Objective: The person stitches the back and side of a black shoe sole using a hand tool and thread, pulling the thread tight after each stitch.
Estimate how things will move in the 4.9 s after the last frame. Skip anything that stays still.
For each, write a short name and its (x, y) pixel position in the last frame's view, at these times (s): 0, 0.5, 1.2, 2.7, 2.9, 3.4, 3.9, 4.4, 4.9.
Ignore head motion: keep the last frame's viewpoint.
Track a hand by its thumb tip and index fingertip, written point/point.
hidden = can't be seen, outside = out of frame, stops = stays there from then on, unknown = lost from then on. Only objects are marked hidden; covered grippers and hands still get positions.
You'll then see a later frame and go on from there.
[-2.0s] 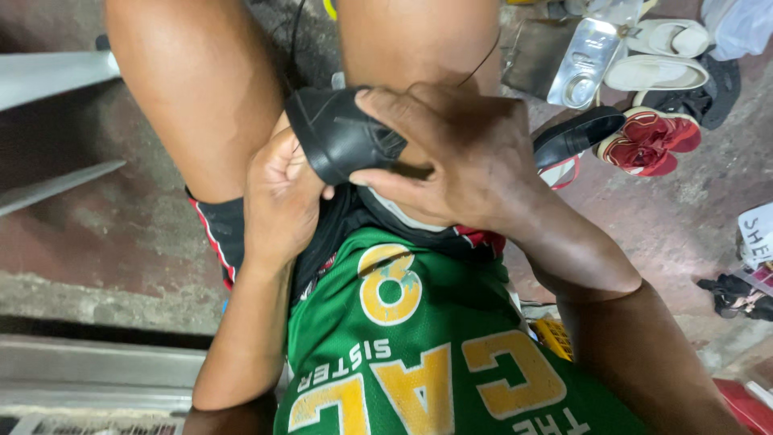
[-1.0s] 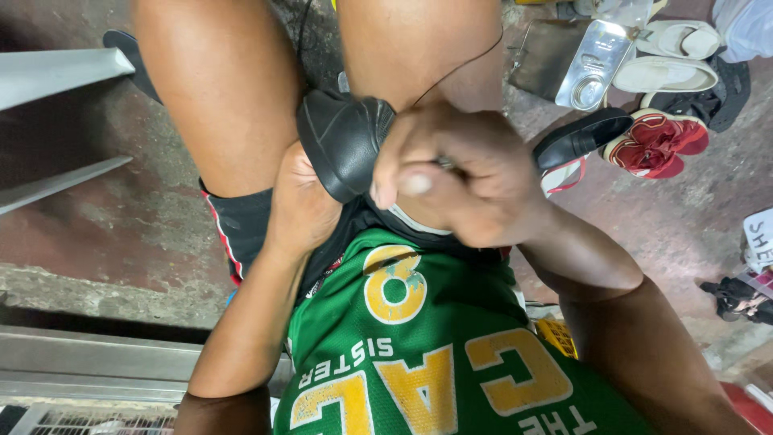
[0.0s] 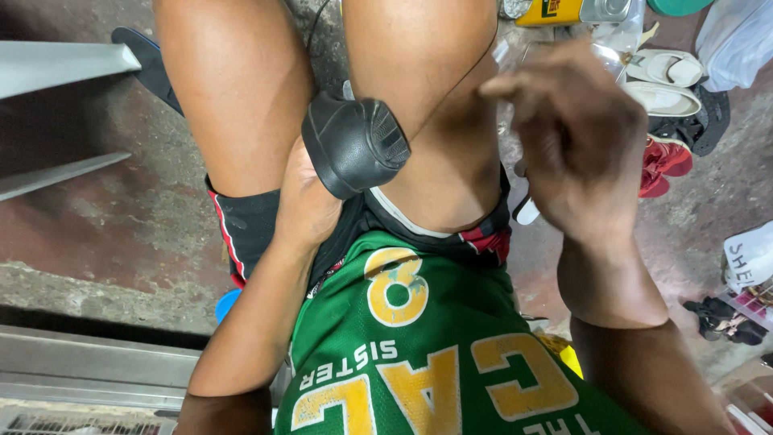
black leather shoe: (353, 143) (354, 141) (363, 137) (382, 127) (372, 140) (367, 138) (368, 140) (366, 141) (361, 141)
stitching awl with brass-colored handle: (373, 153) (429, 177) hidden (533, 140) (523, 142) (425, 158) (421, 164) (413, 162) (436, 147)
black thread: (449, 92) (452, 86) (452, 86) hidden hidden (487, 74) (489, 76) (483, 75) (448, 98)
left hand: (368, 154)/(367, 124) (368, 153)/(367, 120) (358, 162)/(365, 127) (395, 161)/(385, 153) (327, 177)/(328, 182) (358, 152)/(379, 149) (370, 159)/(376, 167) (379, 166)/(380, 162) (371, 161)/(380, 159)
right hand: (526, 99)/(489, 92) (443, 175)/(411, 149) (403, 186)/(418, 173) (486, 142)/(504, 139) (481, 150)/(493, 140) (452, 173)/(442, 166) (450, 180)/(429, 167) (443, 177)/(430, 167) (427, 155)/(474, 133)

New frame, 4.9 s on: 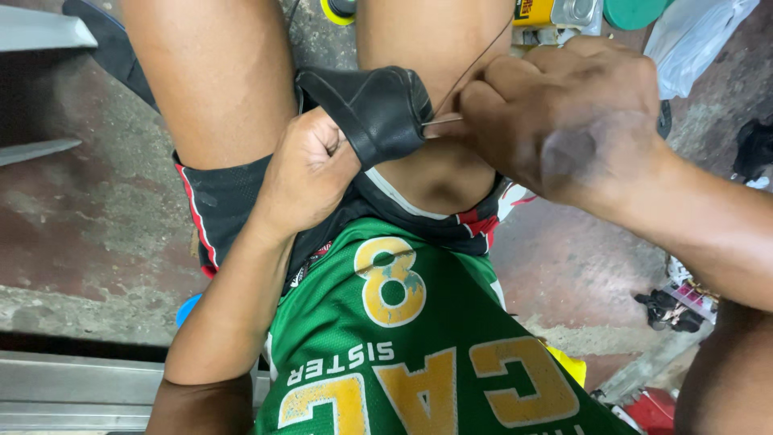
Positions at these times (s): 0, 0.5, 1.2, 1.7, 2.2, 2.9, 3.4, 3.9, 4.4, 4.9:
black leather shoe: (368, 111) (353, 113) (370, 110) (389, 105) (389, 105) (379, 102) (391, 112) (408, 100) (389, 96) (401, 102)
stitching awl with brass-colored handle: (452, 120) hidden hidden hidden hidden (445, 131) (522, 118) (524, 118) (474, 111) (524, 115)
black thread: (471, 66) (440, 116) (431, 147) (398, 174) (406, 193) (498, 58) (250, 119) (391, 81) (520, 47) (519, 55)
left hand: (374, 136)/(382, 135) (306, 151)/(299, 123) (357, 120)/(347, 100) (419, 192)/(384, 55) (427, 200)/(363, 52) (349, 139)/(357, 115) (219, 114)/(197, 171) (405, 137)/(411, 113) (357, 114)/(326, 145) (363, 144)/(379, 128)
right hand: (441, 127)/(493, 106) (462, 125)/(528, 118) (422, 172)/(441, 136) (418, 175)/(430, 154) (587, 115)/(593, 95) (399, 166)/(406, 67) (451, 150)/(460, 69) (452, 150)/(468, 71) (419, 147)/(426, 58) (453, 156)/(465, 68)

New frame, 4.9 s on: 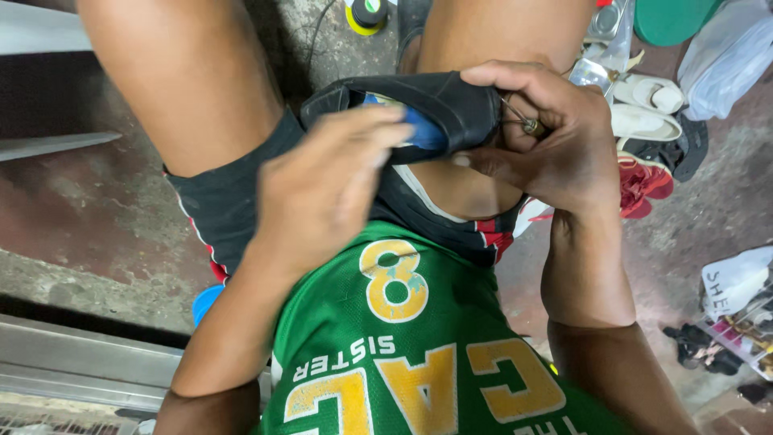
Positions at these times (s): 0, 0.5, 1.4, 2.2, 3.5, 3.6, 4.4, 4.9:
black leather shoe: (411, 111) (391, 116) (379, 126) (373, 131) (381, 137) (383, 137) (389, 123) (376, 119)
stitching awl with brass-colored handle: (529, 124) (470, 140) (476, 137) (431, 45) hidden hidden (446, 143) (488, 135)
black thread: (523, 66) (520, 74) (494, 41) (424, 57) (481, 63) stops
left hand: (370, 149)/(385, 134) (384, 126)/(392, 124) (386, 150)/(403, 158) (368, 137)/(387, 131) (383, 171)/(386, 131) (379, 169)/(387, 128) (382, 163)/(383, 135) (214, 168)/(222, 164)
right hand: (460, 163)/(471, 80) (428, 181)/(448, 64) (426, 140)/(447, 156) (438, 53)/(431, 77) (466, 189)/(445, 147) (454, 183)/(441, 154) (476, 147)/(479, 143) (493, 150)/(499, 139)

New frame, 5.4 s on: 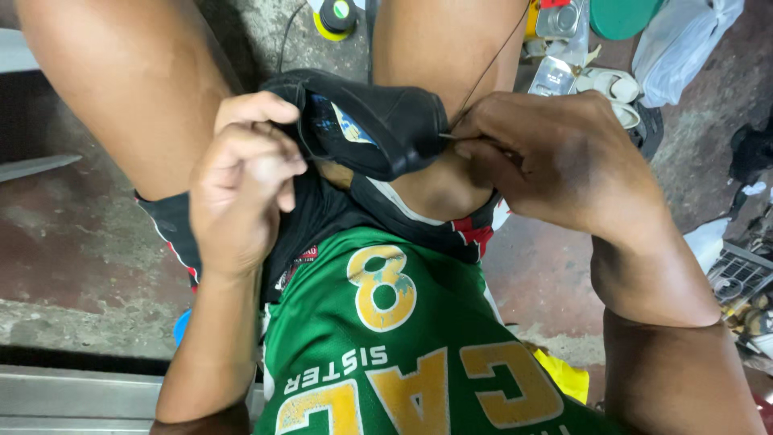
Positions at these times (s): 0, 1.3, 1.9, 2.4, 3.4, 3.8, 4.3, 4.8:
black leather shoe: (365, 121) (358, 132) (341, 134) (364, 140) (364, 140) (364, 140) (361, 119) (373, 116)
stitching awl with brass-colored handle: (465, 139) hidden hidden hidden hidden hidden (426, 141) (486, 131)
black thread: (493, 63) (451, 50) (412, 110) (404, 132) (427, 104) (435, 75) (469, 50) (523, 53)
left hand: (296, 158)/(299, 170) (369, 161)/(377, 151) (307, 174)/(314, 146) (386, 154)/(371, 140) (397, 200)/(329, 74) (404, 193)/(334, 57) (324, 150)/(320, 131) (287, 130)/(257, 180)
right hand: (469, 150)/(473, 137) (429, 155)/(435, 138) (441, 110)/(512, 94) (415, 152)/(492, 134) (508, 125)/(506, 93) (520, 141)/(507, 112) (386, 178)/(384, 87) (425, 161)/(432, 95)

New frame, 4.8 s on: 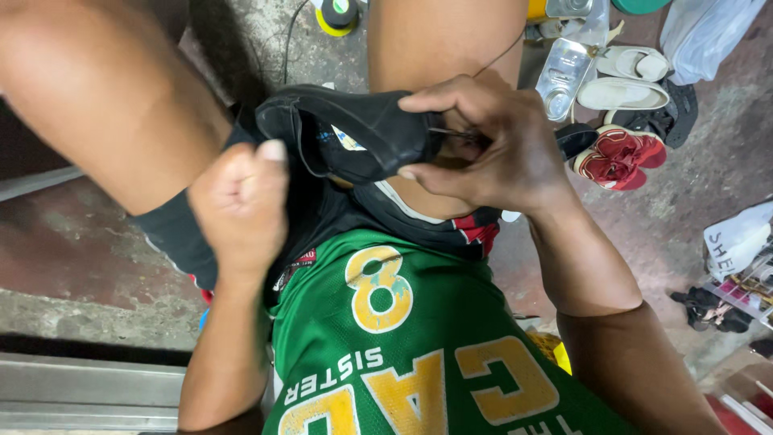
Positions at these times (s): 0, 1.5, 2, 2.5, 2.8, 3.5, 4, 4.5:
black leather shoe: (353, 130) (382, 125) (342, 137) (341, 144) (329, 139) (325, 128) (329, 96) (320, 104)
stitching awl with brass-colored handle: (471, 137) (485, 133) (458, 164) (467, 157) (405, 144) (415, 120) (535, 176) (430, 170)
black thread: (501, 56) (525, 61) (444, 73) (414, 162) (437, 59) (392, 89) (416, 38) (416, 38)
left hand: (274, 146)/(249, 198) (384, 156)/(381, 138) (343, 146)/(347, 129) (331, 164)/(345, 161) (339, 163)/(363, 154) (333, 147)/(344, 131) (367, 148)/(357, 122) (364, 156)/(350, 128)
right hand: (411, 169)/(411, 105) (422, 165)/(430, 99) (421, 210)/(415, 86) (416, 162)/(433, 153) (361, 145)/(391, 162) (423, 49)/(395, 110) (496, 150)/(483, 120) (444, 173)/(417, 146)

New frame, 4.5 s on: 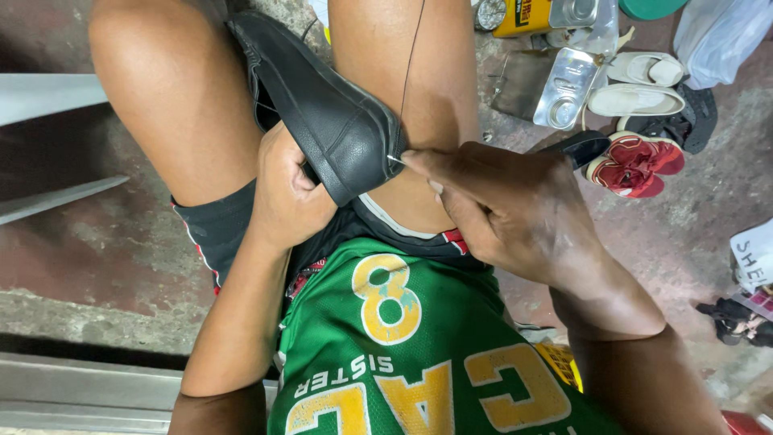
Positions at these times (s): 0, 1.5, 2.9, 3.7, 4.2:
black leather shoe: (324, 115) (311, 121) (349, 125) (350, 142) (349, 146)
stitching awl with brass-colored handle: (429, 179) (457, 183) (496, 168) (419, 170) hidden
black thread: (412, 58) hidden (358, 176) hidden hidden
left hand: (367, 165)/(353, 138) (356, 176)/(336, 140) (375, 177)/(361, 170) (364, 176)/(369, 176) (367, 180)/(357, 181)
right hand: (442, 182)/(415, 156) (510, 195)/(500, 192) (471, 168)/(464, 154) (428, 178)/(426, 164) (429, 184)/(432, 169)

